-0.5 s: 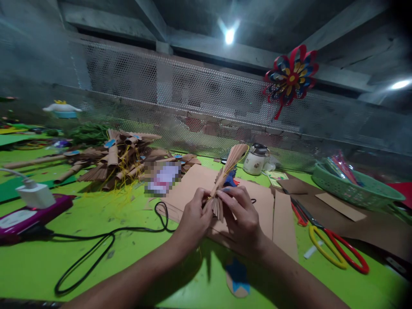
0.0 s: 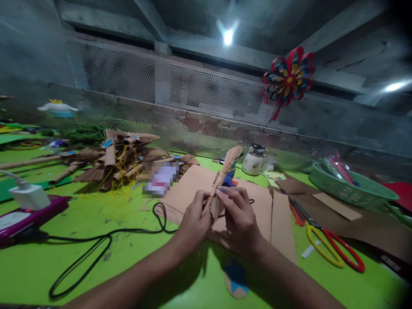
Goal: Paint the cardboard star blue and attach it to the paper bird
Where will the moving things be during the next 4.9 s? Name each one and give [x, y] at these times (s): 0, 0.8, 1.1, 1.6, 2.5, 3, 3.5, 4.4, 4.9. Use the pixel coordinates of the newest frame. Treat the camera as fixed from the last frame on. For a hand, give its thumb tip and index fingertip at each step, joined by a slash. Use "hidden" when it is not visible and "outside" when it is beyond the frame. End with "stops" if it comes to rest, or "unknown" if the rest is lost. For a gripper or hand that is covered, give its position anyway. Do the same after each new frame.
brown pleated paper bird: [218, 185] [218, 186] [221, 185] [222, 186] [224, 186] [213, 182] [208, 178] [204, 174] [209, 174]
blue hot glue gun: [229, 179] [229, 179] [229, 179] [229, 179] [229, 179] [229, 179] [229, 182] [269, 178] [262, 195]
left hand: [216, 203]/[215, 199] [220, 205]/[216, 202] [223, 204]/[216, 203] [226, 204]/[219, 204] [227, 204]/[221, 212] [216, 194]/[212, 202] [211, 191]/[207, 194] [209, 187]/[207, 187] [214, 189]/[211, 196]
right hand: [223, 208]/[215, 191] [227, 206]/[215, 190] [222, 215]/[223, 190] [221, 213]/[220, 190] [236, 207]/[225, 187] [253, 182]/[246, 180] [230, 189]/[235, 187] [263, 185]/[254, 184] [262, 208]/[247, 205]

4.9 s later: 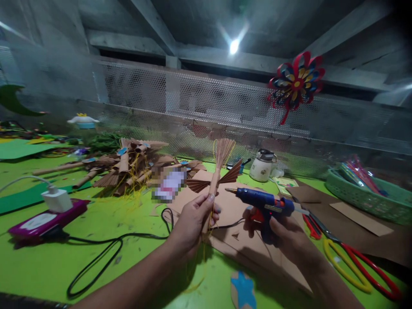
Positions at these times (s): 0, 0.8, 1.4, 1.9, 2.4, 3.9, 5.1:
brown pleated paper bird: [215, 181] [214, 182] [218, 185] [218, 188] [220, 189] [223, 196] [224, 194]
blue hot glue gun: [265, 205] [254, 209] [257, 210] [247, 210] [248, 213] [234, 216] [238, 215]
left hand: [219, 196]/[217, 203] [220, 197]/[218, 209] [223, 200]/[222, 210] [221, 204]/[222, 214] [222, 208]/[224, 208] [222, 213]/[226, 212] [220, 212]/[224, 205]
right hand: [270, 218]/[254, 214] [262, 223]/[249, 214] [262, 228]/[251, 219] [259, 228]/[251, 226] [258, 230]/[251, 221] [246, 230]/[244, 231] [245, 229]/[244, 231]

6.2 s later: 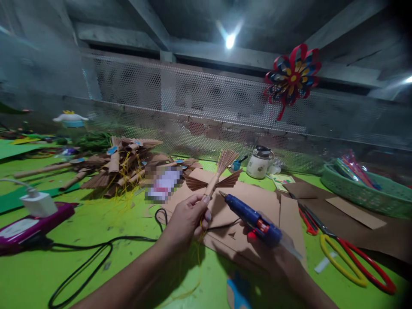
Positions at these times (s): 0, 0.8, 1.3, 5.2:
brown pleated paper bird: [212, 184] [224, 193] stops
left hand: [214, 198]/[210, 204] [216, 204]/[223, 214] stops
right hand: [248, 235]/[245, 230] [252, 230]/[247, 223] [256, 235]/[253, 238] [253, 231]/[251, 234]

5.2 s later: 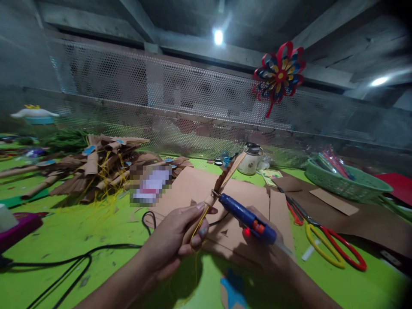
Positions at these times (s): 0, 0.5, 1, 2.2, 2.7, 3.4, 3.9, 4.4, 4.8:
brown pleated paper bird: [216, 191] [215, 192] [214, 192] [215, 192] [215, 192] [215, 193] [215, 192] [203, 186] [191, 183]
blue hot glue gun: [248, 220] [249, 221] [252, 220] hidden [247, 221] [247, 222] [245, 222] [257, 211] [247, 179]
left hand: [207, 206]/[214, 214] [206, 206]/[212, 212] [205, 204]/[212, 212] [207, 205]/[213, 213] [208, 206]/[213, 215] [207, 205]/[213, 215] [206, 205]/[211, 214] [196, 197]/[203, 203] [197, 192]/[196, 196]

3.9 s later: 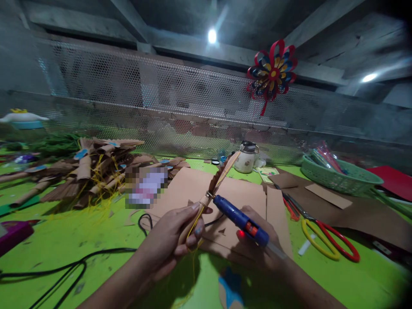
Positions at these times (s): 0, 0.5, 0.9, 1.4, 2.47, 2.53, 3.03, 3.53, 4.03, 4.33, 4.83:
brown pleated paper bird: [210, 192] [198, 186] [187, 184] [193, 181] [201, 185] [201, 186] [200, 187] [198, 186] [201, 189] [200, 189] [204, 192]
blue hot glue gun: [241, 221] [254, 212] [244, 179] [236, 193] [231, 191] stops
left hand: [202, 205]/[208, 214] [192, 198]/[199, 203] [192, 193]/[191, 196] [196, 195]/[195, 203] [203, 204]/[199, 205] [203, 204]/[199, 204] [203, 205]/[199, 207] [202, 201]/[197, 210] [203, 202]/[199, 207] [203, 203]/[200, 206] [207, 205]/[204, 207]
right hand: [239, 232]/[237, 230] [248, 218]/[245, 214] [242, 182]/[244, 182] [241, 194]/[244, 191] outside/[225, 256] outside/[224, 257] [239, 275]/[231, 242] [239, 180]/[236, 181] [217, 197]/[214, 192] [208, 214]/[203, 204] [206, 215]/[204, 209]

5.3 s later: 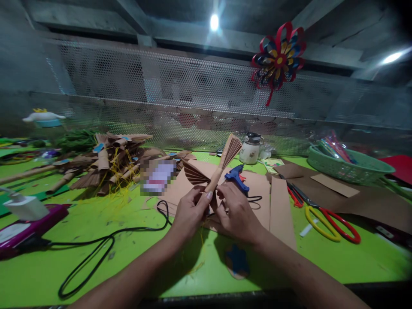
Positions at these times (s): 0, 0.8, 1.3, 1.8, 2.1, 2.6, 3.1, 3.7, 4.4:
brown pleated paper bird: [214, 179] [222, 180] [228, 184] [224, 192] [225, 192] [225, 192] [225, 193] [225, 193] [232, 188]
left hand: [217, 192]/[213, 197] [218, 194]/[215, 202] [212, 188]/[208, 191] [220, 204]/[223, 196] [221, 203]/[227, 199] [222, 205]/[227, 187] [218, 203]/[227, 200] [218, 203]/[226, 201] [209, 190]/[204, 167]
right hand: [221, 204]/[213, 198] [232, 183]/[226, 178] [234, 182]/[234, 181] [225, 194]/[225, 191] [224, 196]/[226, 194] [226, 194]/[224, 190] [224, 195]/[224, 195] [225, 196]/[224, 194] [235, 184]/[235, 184]

